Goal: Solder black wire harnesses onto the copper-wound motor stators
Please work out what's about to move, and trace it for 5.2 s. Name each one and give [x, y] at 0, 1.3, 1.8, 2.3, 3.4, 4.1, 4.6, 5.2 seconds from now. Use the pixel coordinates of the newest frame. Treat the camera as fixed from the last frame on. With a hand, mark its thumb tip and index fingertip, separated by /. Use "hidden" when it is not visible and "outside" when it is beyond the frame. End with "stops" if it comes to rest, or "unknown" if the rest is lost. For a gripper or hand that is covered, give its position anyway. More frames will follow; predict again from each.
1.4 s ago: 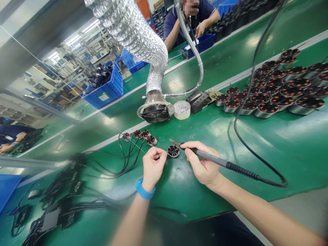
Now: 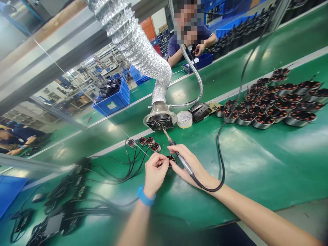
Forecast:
soldering iron: [181, 159] [213, 162] [208, 162] [212, 163] [211, 162] [207, 163] [185, 161] [179, 164]
thin solder wire: [128, 136] [137, 146] [136, 145] [136, 145] [136, 145] [136, 145] [135, 145] [131, 134]
right hand: [173, 161]/[168, 150] [195, 154]/[188, 161] [190, 155]/[185, 162] [193, 154]/[187, 160] [193, 154]/[187, 161] [191, 154]/[184, 159] [179, 157]/[171, 151] [175, 160]/[166, 154]

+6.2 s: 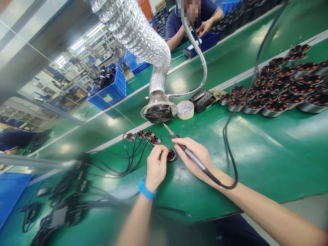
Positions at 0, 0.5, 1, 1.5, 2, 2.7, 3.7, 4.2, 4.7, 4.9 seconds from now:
soldering iron: [190, 153] [211, 155] [212, 153] [209, 153] [187, 155] [180, 151] stops
copper-wound motor stator: [171, 155] [171, 155] [171, 155] [172, 155] [171, 155] [175, 150] stops
thin solder wire: [131, 122] [132, 124] [132, 124] [133, 123] [130, 123] [124, 117] [121, 114] [125, 108] stops
black wire harness: hidden hidden hidden hidden hidden [127, 190] [147, 192] stops
left hand: [166, 150]/[170, 155] [166, 150]/[169, 155] [166, 150]/[168, 155] [166, 150]/[169, 156] [166, 150]/[168, 155] [163, 149]/[165, 154] [173, 150]/[167, 153] [174, 151]/[170, 154] [173, 147]/[168, 149] [174, 151]/[170, 153]
right hand: [178, 147]/[173, 142] [190, 148]/[185, 153] [192, 145]/[186, 150] [190, 146]/[185, 151] [178, 153]/[173, 144] [179, 153]/[170, 146] stops

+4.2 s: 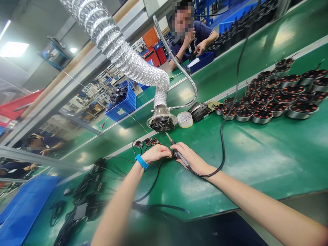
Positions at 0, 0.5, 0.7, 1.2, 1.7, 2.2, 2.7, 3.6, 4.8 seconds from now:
thin solder wire: [135, 120] [136, 119] [136, 120] [135, 122] [130, 126] [131, 128] [135, 122] [137, 117] [132, 124]
black wire harness: [152, 188] [151, 188] [151, 188] [152, 188] [151, 190] [149, 192] [150, 190] [147, 194] [147, 189]
left hand: [174, 154]/[171, 157] [173, 151]/[170, 154] [174, 154]/[171, 156] [175, 156]/[171, 158] [175, 158]/[172, 161] [172, 157]/[169, 163] [170, 150]/[166, 152] [169, 158]/[168, 158] [171, 154]/[170, 158]
right hand: [180, 158]/[170, 150] [180, 158]/[171, 149] [180, 158]/[170, 149] [180, 158]/[170, 150] [180, 159]/[170, 151] [179, 159]/[169, 152] [178, 159]/[169, 151] [177, 159]/[169, 150] [173, 156]/[173, 146]

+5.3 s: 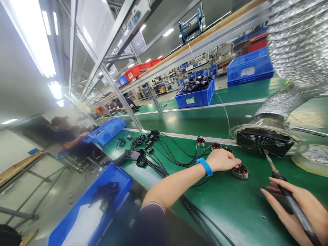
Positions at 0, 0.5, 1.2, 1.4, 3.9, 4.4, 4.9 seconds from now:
soldering iron: hidden hidden [315, 213] [320, 218] hidden hidden [285, 225]
copper-wound motor stator: [240, 172] [234, 159] [228, 154] stops
thin solder wire: [225, 113] [232, 116] [221, 118] [201, 115] [201, 124] [199, 121] [201, 135]
black wire harness: [201, 183] [179, 180] [181, 176] stops
left hand: [242, 162]/[236, 168] [260, 181]/[247, 164] [247, 176]/[238, 163] [214, 183]/[205, 179] [232, 201]/[228, 198] [229, 200]/[228, 198] [239, 182]/[239, 195]

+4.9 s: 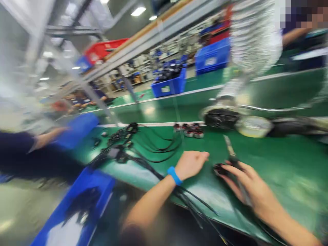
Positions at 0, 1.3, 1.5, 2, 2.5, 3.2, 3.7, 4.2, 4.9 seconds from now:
soldering iron: [240, 178] [245, 180] [243, 180] [247, 180] [247, 179] [249, 179] stops
copper-wound motor stator: [221, 169] [228, 176] [229, 177] [231, 174] [228, 174] [232, 176] [234, 176] [227, 173] [228, 173]
thin solder wire: [178, 120] [182, 121] [188, 114] [187, 115] [198, 113] [197, 114] [191, 119] [201, 104] [200, 112]
left hand: [210, 155]/[210, 165] [221, 166]/[217, 173] [220, 164]/[213, 168] [222, 171]/[213, 176] [237, 163]/[224, 168] [243, 175]/[226, 176] [238, 179]/[231, 178] [209, 141]/[209, 143] [218, 171]/[214, 175]
right hand: [226, 179]/[221, 171] [230, 187]/[232, 165] [223, 185]/[233, 165] [230, 183]/[233, 165] [226, 181]/[234, 165] stops

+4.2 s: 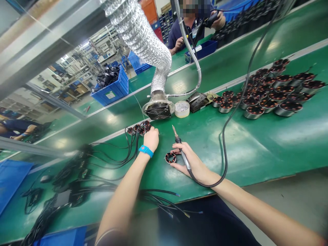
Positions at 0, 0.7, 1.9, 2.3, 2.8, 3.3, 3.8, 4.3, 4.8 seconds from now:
soldering iron: [183, 154] [184, 155] [175, 153] [182, 150] [183, 150] [170, 153] [166, 152] [163, 160] [161, 169]
copper-wound motor stator: [171, 158] [171, 158] [164, 156] [171, 150] [171, 150] [161, 156] [158, 156] [155, 157] [154, 167]
thin solder wire: [139, 104] [132, 114] [105, 129] [126, 116] [121, 128] [118, 122] [118, 120] [115, 121] [120, 124]
black wire harness: [149, 190] [149, 190] [136, 189] [130, 189] [135, 184] [113, 180] [111, 181] [111, 183] [110, 185]
left hand: [157, 134]/[158, 135] [163, 162]/[163, 165] [118, 181]/[121, 180] [159, 180]/[160, 181] [168, 184]/[168, 185] [152, 154]/[155, 158] [154, 159]/[153, 159] [151, 157]/[150, 158] [160, 173]/[158, 173]
right hand: [173, 164]/[173, 148] [173, 165]/[173, 149] [163, 157]/[163, 145] [172, 154]/[172, 141] [172, 154]/[172, 142] [163, 160]/[160, 147] [155, 155]/[154, 148] [153, 159]/[150, 154] [158, 169]/[146, 170]

